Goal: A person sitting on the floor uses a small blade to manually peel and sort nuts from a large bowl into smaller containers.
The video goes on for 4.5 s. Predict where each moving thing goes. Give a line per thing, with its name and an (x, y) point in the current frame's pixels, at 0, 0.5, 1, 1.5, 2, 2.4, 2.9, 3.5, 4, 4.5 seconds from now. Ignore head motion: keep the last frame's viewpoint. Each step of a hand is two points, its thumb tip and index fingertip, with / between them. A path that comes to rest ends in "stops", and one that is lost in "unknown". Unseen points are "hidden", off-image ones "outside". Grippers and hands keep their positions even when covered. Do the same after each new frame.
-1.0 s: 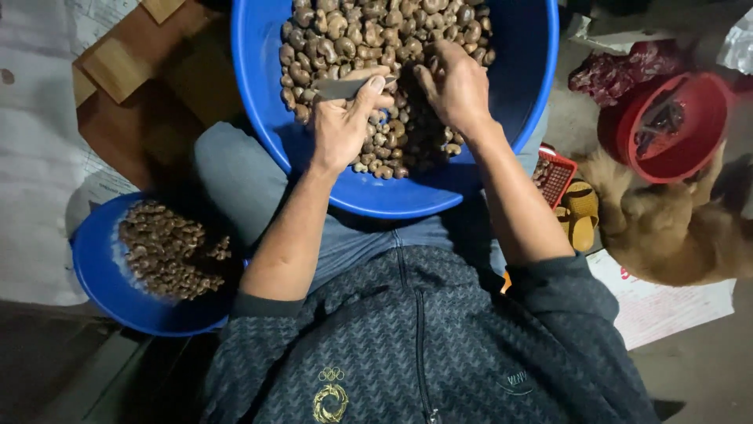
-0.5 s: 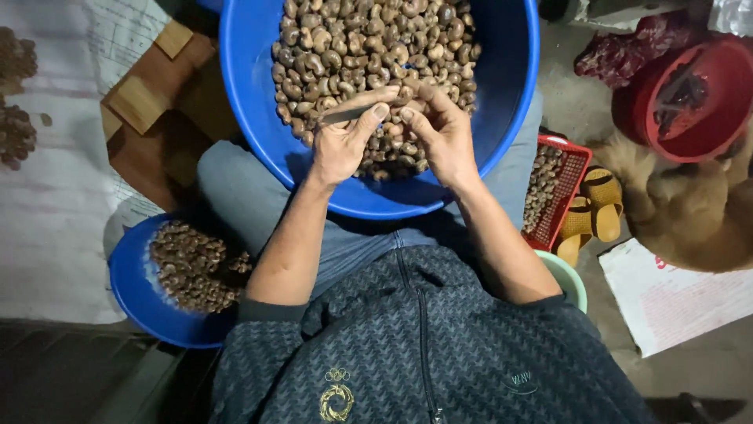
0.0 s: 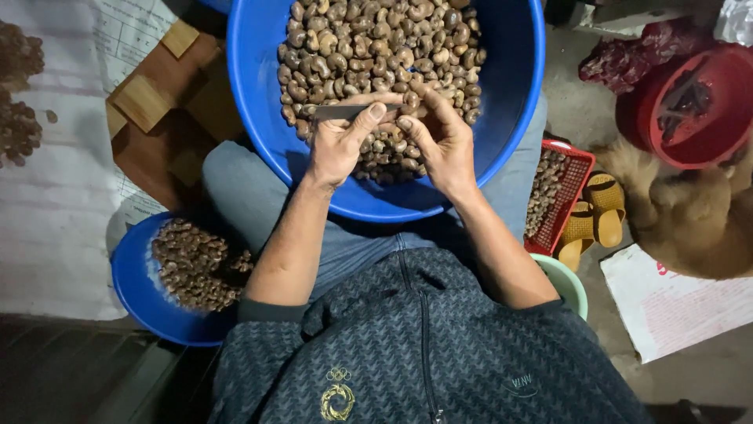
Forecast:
small metal blade: (352, 111) (357, 117) (357, 120) (354, 115) (360, 126) (363, 123) (360, 121) (355, 116) (359, 122) (361, 120)
brown cashew nut: (411, 101) (411, 107) (412, 110) (411, 111) (412, 117) stops
left hand: (378, 106)/(392, 98) (387, 116)/(398, 105) (387, 117)/(397, 108) (387, 116)/(398, 107) (398, 126)/(407, 119) (399, 125)/(408, 117) (395, 123)/(403, 113) (389, 117)/(400, 109) (394, 120)/(403, 112) (397, 118)/(406, 110)
right hand: (406, 119)/(416, 85) (409, 123)/(410, 95) (414, 125)/(407, 103) (416, 127)/(410, 98) (410, 130)/(412, 95) (412, 131)/(417, 97) (408, 131)/(413, 96) (404, 132)/(410, 101) (404, 130)/(416, 101) (403, 130)/(416, 102)

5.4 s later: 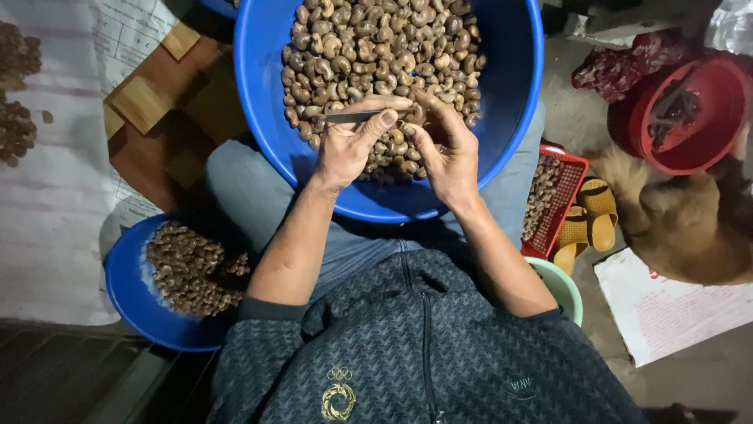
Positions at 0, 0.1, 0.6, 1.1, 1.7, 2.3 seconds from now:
left hand: (397, 114)/(407, 107) (398, 115)/(407, 106) (406, 119)/(413, 109) (397, 114)/(408, 107) (401, 117)/(409, 108) (399, 129)/(406, 113)

